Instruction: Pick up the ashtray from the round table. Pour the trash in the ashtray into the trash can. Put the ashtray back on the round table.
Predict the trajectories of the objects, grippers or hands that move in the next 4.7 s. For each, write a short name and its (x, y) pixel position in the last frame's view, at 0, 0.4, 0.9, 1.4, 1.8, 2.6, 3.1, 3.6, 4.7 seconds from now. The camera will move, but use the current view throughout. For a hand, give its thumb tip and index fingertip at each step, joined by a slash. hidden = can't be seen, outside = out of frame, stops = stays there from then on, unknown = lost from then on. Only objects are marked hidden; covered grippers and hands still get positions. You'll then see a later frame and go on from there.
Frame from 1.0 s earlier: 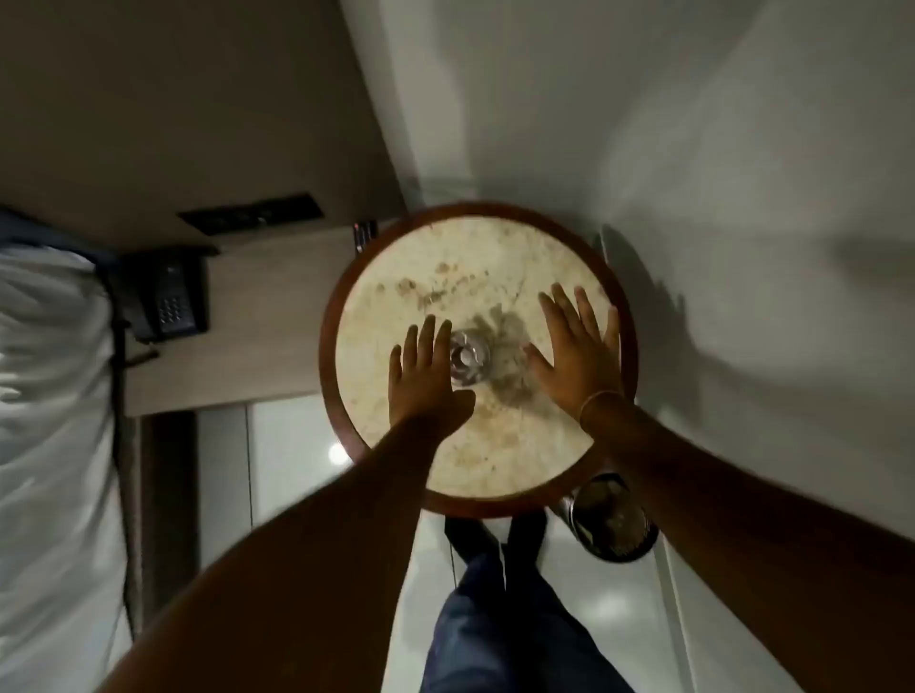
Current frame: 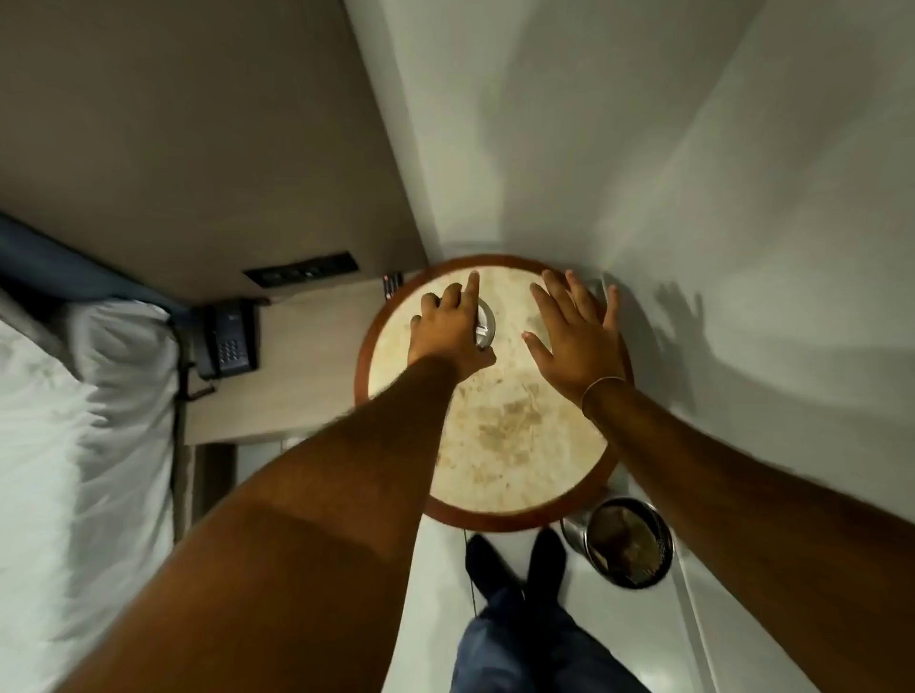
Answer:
steel ashtray bowl: (480, 327) (447, 54) outside outside outside (692, 483) (659, 546) (648, 542) (667, 554)
steel ashtray lid with center hole: (479, 324) (437, 44) outside outside outside (540, 434) (540, 431) (530, 437) (518, 445)
left hand: (493, 353)/(470, 267) (475, 122)/outside unknown
right hand: (530, 330)/(540, 284) outside unknown

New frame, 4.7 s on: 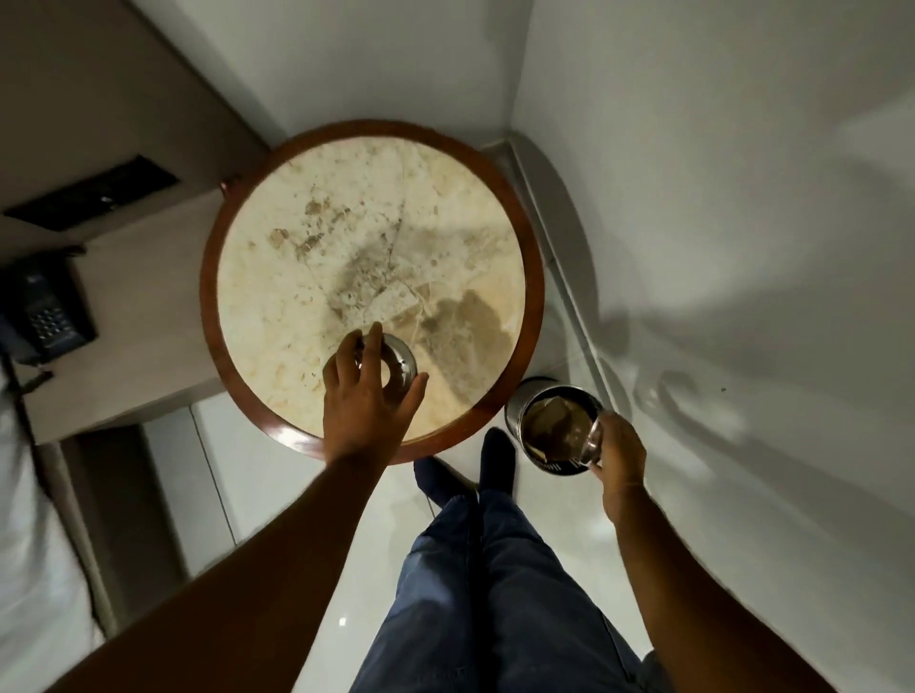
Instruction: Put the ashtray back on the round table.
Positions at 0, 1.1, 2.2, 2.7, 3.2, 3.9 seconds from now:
steel ashtray bowl: (590, 443) hidden hidden (244, 149) (370, 277) (381, 296)
steel ashtray lid with center hole: (386, 367) hidden hidden (236, 133) (369, 273) (379, 292)

